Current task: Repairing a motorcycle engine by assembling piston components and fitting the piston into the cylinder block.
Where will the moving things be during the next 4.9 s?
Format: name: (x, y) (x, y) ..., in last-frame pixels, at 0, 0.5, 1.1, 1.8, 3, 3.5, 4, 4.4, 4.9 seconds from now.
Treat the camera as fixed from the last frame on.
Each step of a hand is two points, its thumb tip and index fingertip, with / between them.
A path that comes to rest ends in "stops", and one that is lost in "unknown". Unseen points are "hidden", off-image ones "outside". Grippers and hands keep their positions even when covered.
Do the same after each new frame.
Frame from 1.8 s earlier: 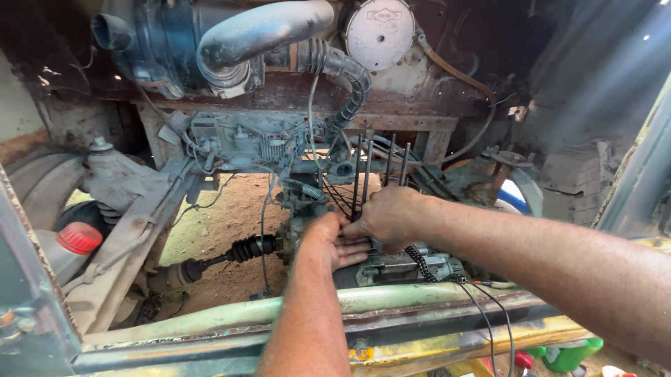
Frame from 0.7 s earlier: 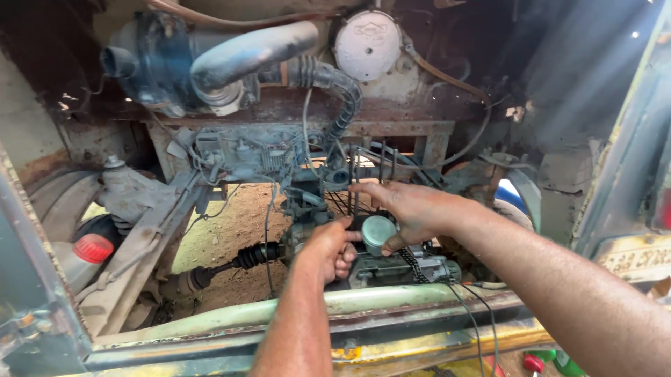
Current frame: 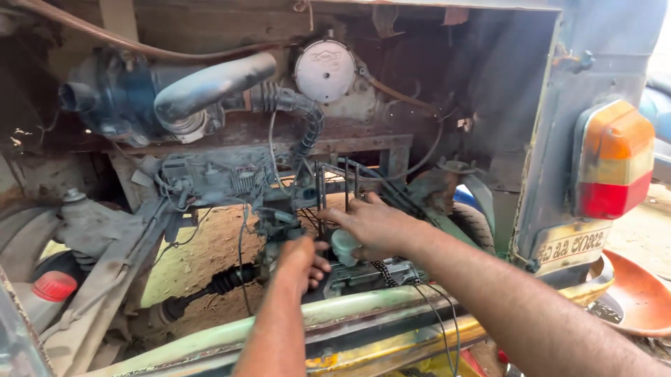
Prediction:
green-handled screwdriver: hidden hidden hidden outside hidden hidden hidden (434, 233) (453, 275)
left hand: (307, 237)/(325, 249) (318, 223)/(325, 243) outside outside outside (295, 279)/(296, 272) (290, 258)/(295, 251) (274, 204)/(277, 201) (287, 238)/(296, 238)
right hand: (362, 261)/(319, 214) (393, 255)/(375, 232) outside outside outside unknown

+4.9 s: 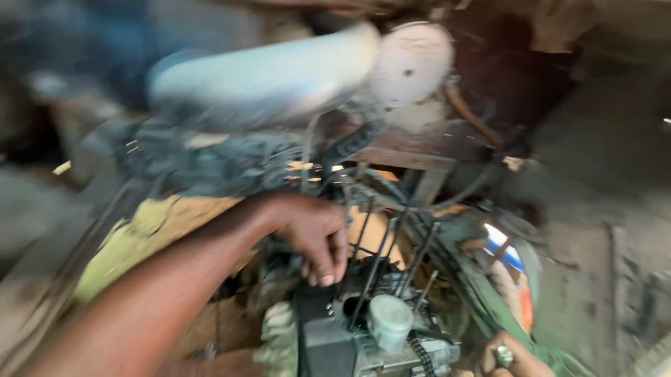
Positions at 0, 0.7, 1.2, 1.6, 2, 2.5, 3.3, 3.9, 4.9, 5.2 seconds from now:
silver piston: (389, 320) (389, 320) (389, 320) (383, 319) (384, 308) (384, 321) (395, 337) (403, 336) stops
green-handled screwdriver: (503, 356) outside outside outside (352, 356) (352, 365) (365, 373) (425, 367) hidden hidden
left hand: (324, 286)/(333, 283) (347, 311)/(355, 306) (351, 316)/(349, 310) (354, 317)/(341, 306) (352, 308)/(341, 294) (344, 316)/(335, 293) (348, 325)/(352, 312) (348, 320)/(352, 309) (336, 307)/(328, 294) (336, 310)/(334, 306)
right hand: (491, 370)/(494, 363) outside/(504, 374) (389, 373)/(390, 353) (361, 355)/(361, 332) (350, 329)/(354, 313) (344, 343)/(345, 321) (345, 338)/(357, 339) (380, 369)/(391, 342) outside/(346, 355) outside/(349, 361)

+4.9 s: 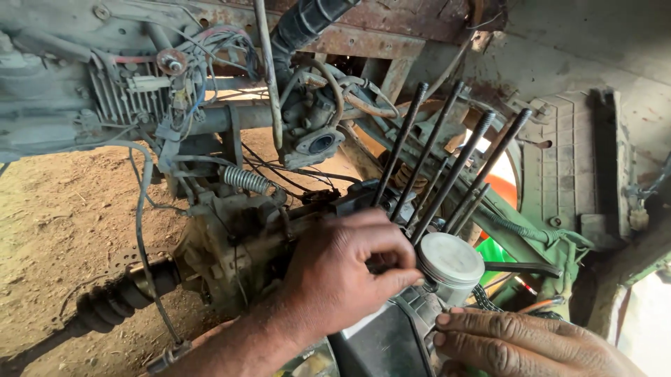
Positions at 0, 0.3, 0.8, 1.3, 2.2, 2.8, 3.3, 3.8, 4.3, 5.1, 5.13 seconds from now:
silver piston: (449, 268) (449, 268) (449, 268) (449, 268) (441, 258) (437, 254) (438, 251) (437, 254) (446, 257) stops
green-handled screwdriver: hidden hidden hidden (478, 353) (461, 341) (461, 337) (468, 329) hidden hidden hidden hidden
left hand: (416, 278)/(394, 264) (421, 284)/(414, 279) (422, 284)/(410, 283) (422, 283)/(412, 279) (421, 296)/(416, 284) (419, 288)/(406, 279) (420, 287)/(410, 276) (417, 293)/(401, 278) (419, 294)/(408, 275) (424, 303)/(404, 288) (423, 302)/(403, 289)
right hand: (480, 376)/(451, 338) (477, 368)/(447, 340) (489, 353)/(465, 323) (477, 337)/(447, 285) (452, 311)/(456, 296) (462, 316)/(452, 287) (458, 313)/(457, 295) (498, 376)/(466, 327) (486, 348)/(443, 320) (471, 330)/(446, 313) (474, 329)/(450, 313)

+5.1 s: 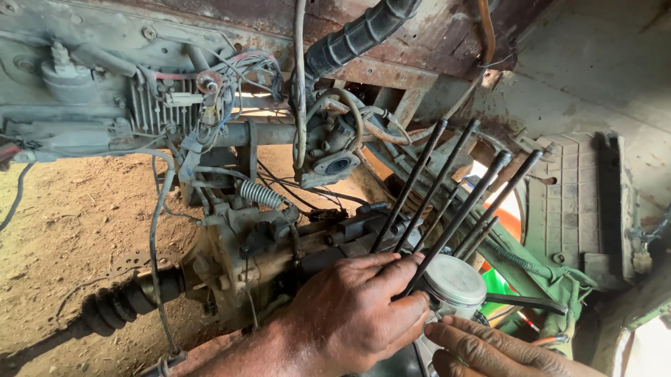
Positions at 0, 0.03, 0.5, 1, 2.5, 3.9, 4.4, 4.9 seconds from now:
silver piston: (452, 288) (451, 288) (455, 284) (458, 286) (456, 275) (455, 298) stops
green-handled screwdriver: hidden hidden hidden (451, 354) (404, 328) (587, 344) (540, 363) hidden
left hand: (423, 326)/(405, 309) (423, 325)/(405, 309) (428, 317)/(408, 304) (431, 317)/(402, 306) (418, 304)/(408, 294) (422, 313)/(417, 302) (408, 301)/(402, 294) (418, 315)/(432, 250)
right hand: (473, 365)/(448, 343) (476, 364)/(453, 344) (462, 352)/(443, 333) (467, 344)/(462, 333) (430, 341)/(416, 312) (541, 331)/(541, 328) (508, 342)/(515, 339) (470, 350)/(463, 330)

